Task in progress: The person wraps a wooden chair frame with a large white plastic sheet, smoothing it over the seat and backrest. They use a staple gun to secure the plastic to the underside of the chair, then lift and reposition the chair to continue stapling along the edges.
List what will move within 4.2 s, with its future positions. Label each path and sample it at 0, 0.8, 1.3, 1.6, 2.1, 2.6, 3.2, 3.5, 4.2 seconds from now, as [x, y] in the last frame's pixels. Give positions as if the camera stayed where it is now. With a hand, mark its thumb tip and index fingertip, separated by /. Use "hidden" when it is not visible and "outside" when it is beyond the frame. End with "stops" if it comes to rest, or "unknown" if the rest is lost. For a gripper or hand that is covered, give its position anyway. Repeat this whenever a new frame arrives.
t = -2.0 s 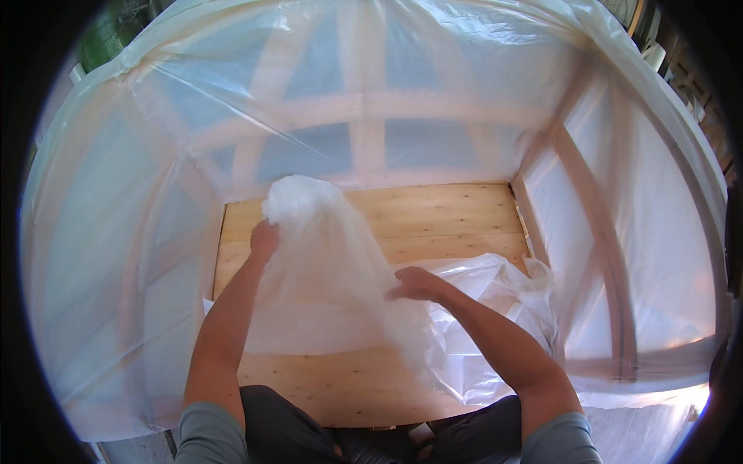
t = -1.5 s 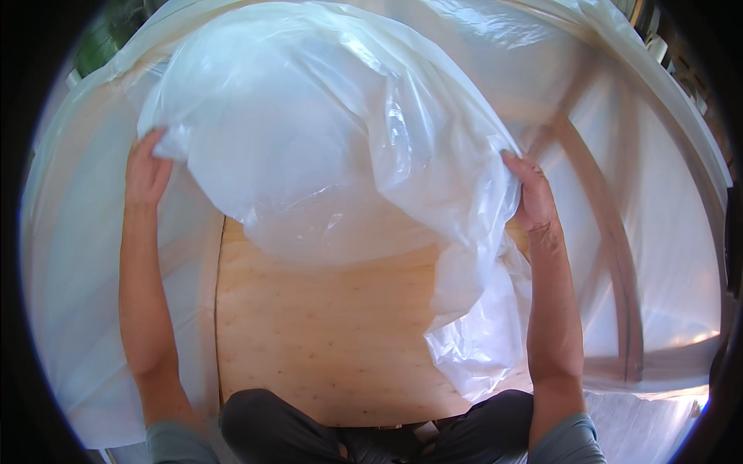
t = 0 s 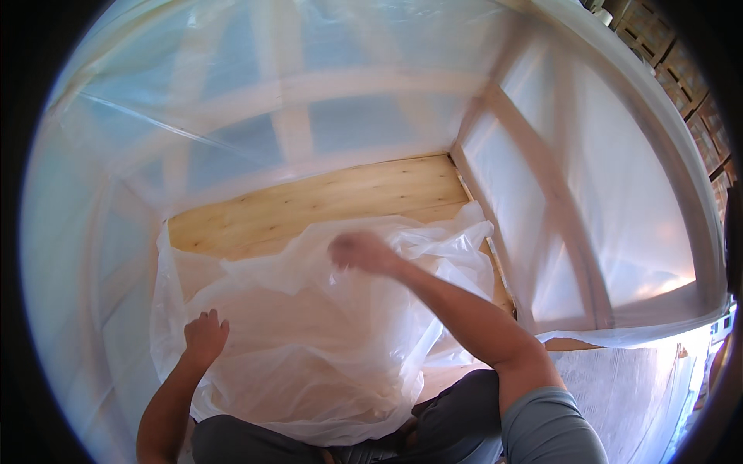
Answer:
loose translucent white plastic sheet: [331, 325] [335, 322] [331, 311] [312, 303] [304, 302] [311, 304] [316, 302] [322, 298] [311, 282]
left hand: [225, 323]/[215, 318] [290, 267]/[278, 265] [274, 263]/[274, 257] [206, 240]/[196, 226] [143, 243]/[138, 242] [228, 228]/[221, 218] [246, 224]/[241, 213] [268, 213]/[270, 203] [275, 214]/[263, 195]
right hand: [339, 255]/[337, 258] [461, 229]/[471, 229] [500, 184]/[511, 178] [494, 179]/[518, 168] [493, 184]/[516, 171] [489, 183]/[512, 170] [476, 168]/[496, 149] [370, 220]/[372, 205] [362, 234]/[365, 219]

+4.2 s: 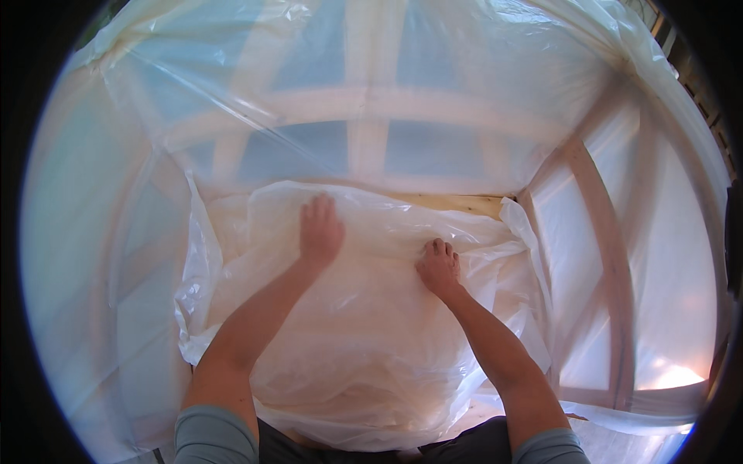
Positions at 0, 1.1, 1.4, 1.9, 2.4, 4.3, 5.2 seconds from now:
left hand: [338, 223]/[329, 201] [375, 246]/[362, 223] [373, 244]/[360, 222] [373, 247]/[360, 224] [241, 294]/[224, 276] [354, 242]/[347, 219] [365, 262]/[349, 237]
right hand: [422, 263]/[427, 248] [406, 183]/[412, 171] [380, 248]/[384, 230] [445, 310]/[451, 289] [444, 325]/[456, 300] outside [534, 409]/[537, 404]

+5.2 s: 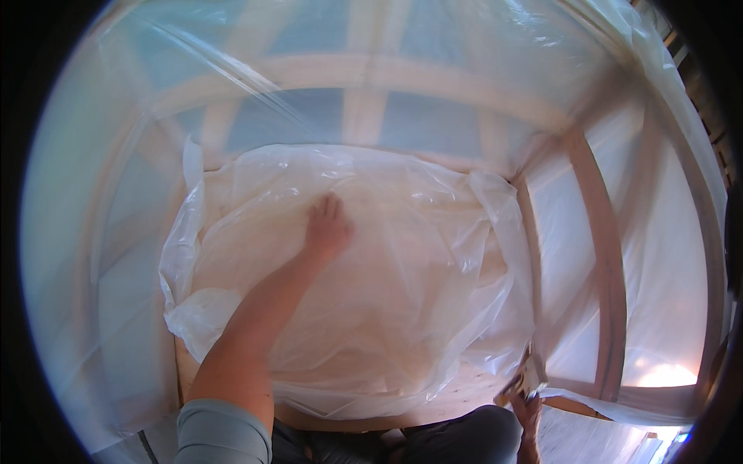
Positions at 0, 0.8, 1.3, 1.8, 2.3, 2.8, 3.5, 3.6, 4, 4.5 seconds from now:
loose translucent white plastic sheet: [348, 273] [348, 273] [348, 273] [348, 273] [348, 273] [349, 282] [346, 305] stops
metal staple gun: [525, 380] [375, 198] [372, 200] [429, 242] [484, 303] [444, 350] hidden hidden hidden [378, 401]
left hand: [351, 225]/[338, 201] [354, 232]/[340, 206] [356, 233]/[341, 208] [351, 230]/[338, 204] [330, 380]/[340, 360] [312, 441]/[325, 436] [310, 452]/[314, 453] stops
right hand: [513, 390]/[516, 386] [366, 184]/[372, 196] [362, 180]/[374, 194] [427, 231]/[426, 243] [499, 297]/[487, 296] [444, 353]/[438, 356] unknown

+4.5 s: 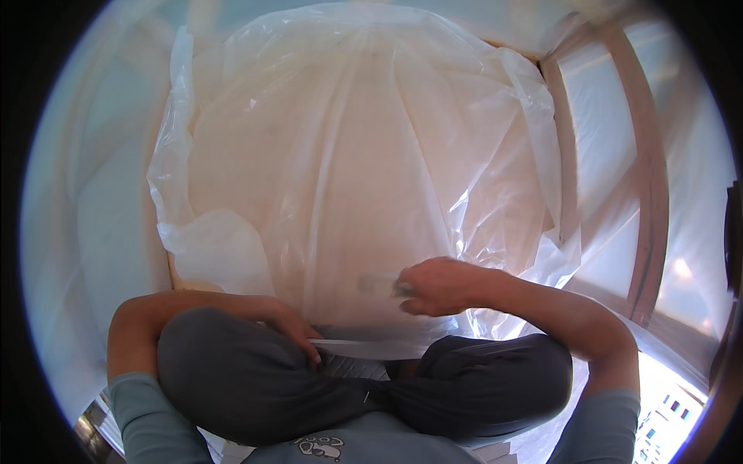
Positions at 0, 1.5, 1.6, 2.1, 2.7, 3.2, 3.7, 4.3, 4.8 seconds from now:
loose translucent white plastic sheet: [354, 174] [361, 166] [361, 166] [380, 163] stops
metal staple gun: [392, 287] [454, 196] [468, 204] [561, 262] [522, 270] [553, 280] [534, 290] [531, 325] [527, 314]
left hand: [317, 362]/[321, 361] [340, 319]/[347, 309] [348, 280]/[352, 271] [419, 210]/[433, 185] [449, 218]/[464, 192] [483, 211]/[495, 187] [471, 266]/[491, 242] [483, 272]/[499, 253] [481, 282]/[498, 264]
right hand: [411, 305]/[417, 292] [454, 191]/[444, 199] [469, 198]/[458, 205] [561, 256]/[553, 258] [519, 276]/[511, 278] [545, 283]/[544, 288] [529, 299]/[529, 304] [527, 324]/[520, 334] [524, 309]/[514, 317]

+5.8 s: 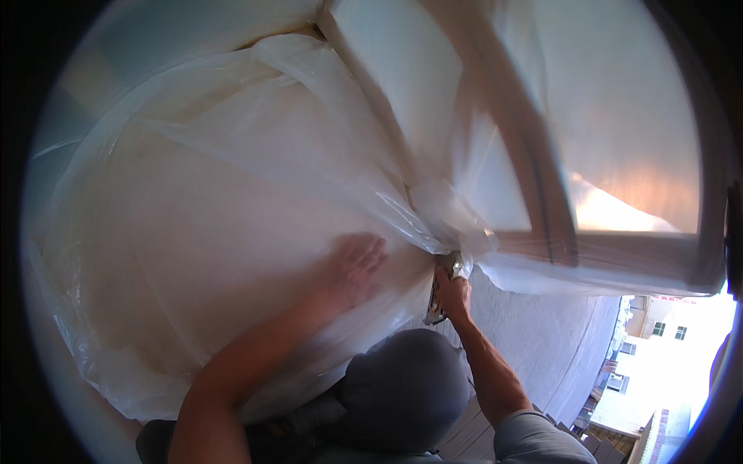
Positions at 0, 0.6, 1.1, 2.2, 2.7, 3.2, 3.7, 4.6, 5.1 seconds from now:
loose translucent white plastic sheet: [238, 220] [238, 220] [238, 220] [217, 217] [215, 201] [221, 215] [222, 219] [228, 225] [228, 225]
metal staple gun: [446, 285] [351, 256] [294, 185] [286, 226] [286, 226] [286, 226] [286, 226] [286, 228] [288, 217]
left hand: [379, 288]/[384, 257] [272, 189]/[261, 158] [258, 151]/[247, 126] [255, 133]/[250, 109] stops
right hand: [440, 269]/[442, 289] [345, 254]/[356, 261] [278, 180]/[300, 194] [358, 19]/[359, 30] [299, 71]/[308, 43] [319, 54]/[324, 40] [301, 61]/[312, 44] [282, 268]/[273, 226] [291, 234]/[295, 202]

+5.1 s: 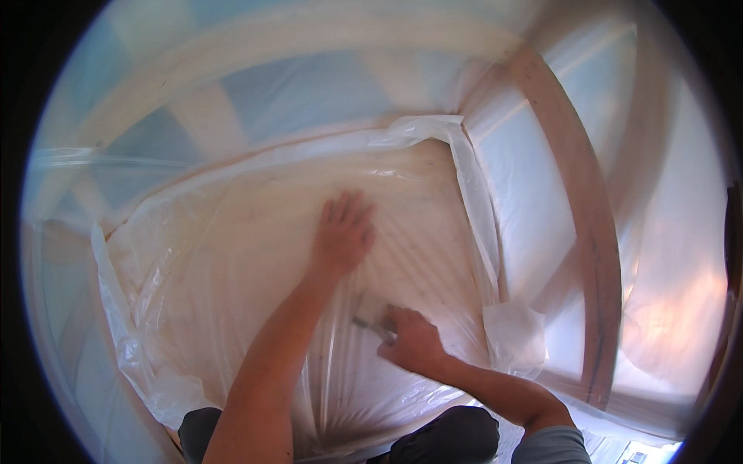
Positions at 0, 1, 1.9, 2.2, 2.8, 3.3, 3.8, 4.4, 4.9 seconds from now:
loose translucent white plastic sheet: [308, 278] [308, 278] [308, 278] [305, 275] [305, 272] [283, 267] [300, 272] [298, 275] [289, 260]
metal staple gun: [383, 321] [437, 181] [353, 293] [340, 300] [343, 293] [350, 288] [342, 297] [343, 291] [343, 288]
left hand: [371, 232]/[372, 205] [373, 231]/[373, 206] [202, 334]/[188, 307] [167, 343]/[153, 319] [261, 459]/[252, 441] [258, 418]/[237, 402] [211, 429]/[188, 420] [270, 452]/[254, 436] [191, 402]/[168, 398]
right hand: [384, 340]/[392, 310] [433, 160]/[435, 162] [343, 294]/[357, 295] [328, 302]/[344, 300] [334, 297]/[353, 297] [342, 293]/[350, 287] [333, 304]/[354, 299] [335, 300]/[346, 295] [339, 296]/[347, 290]

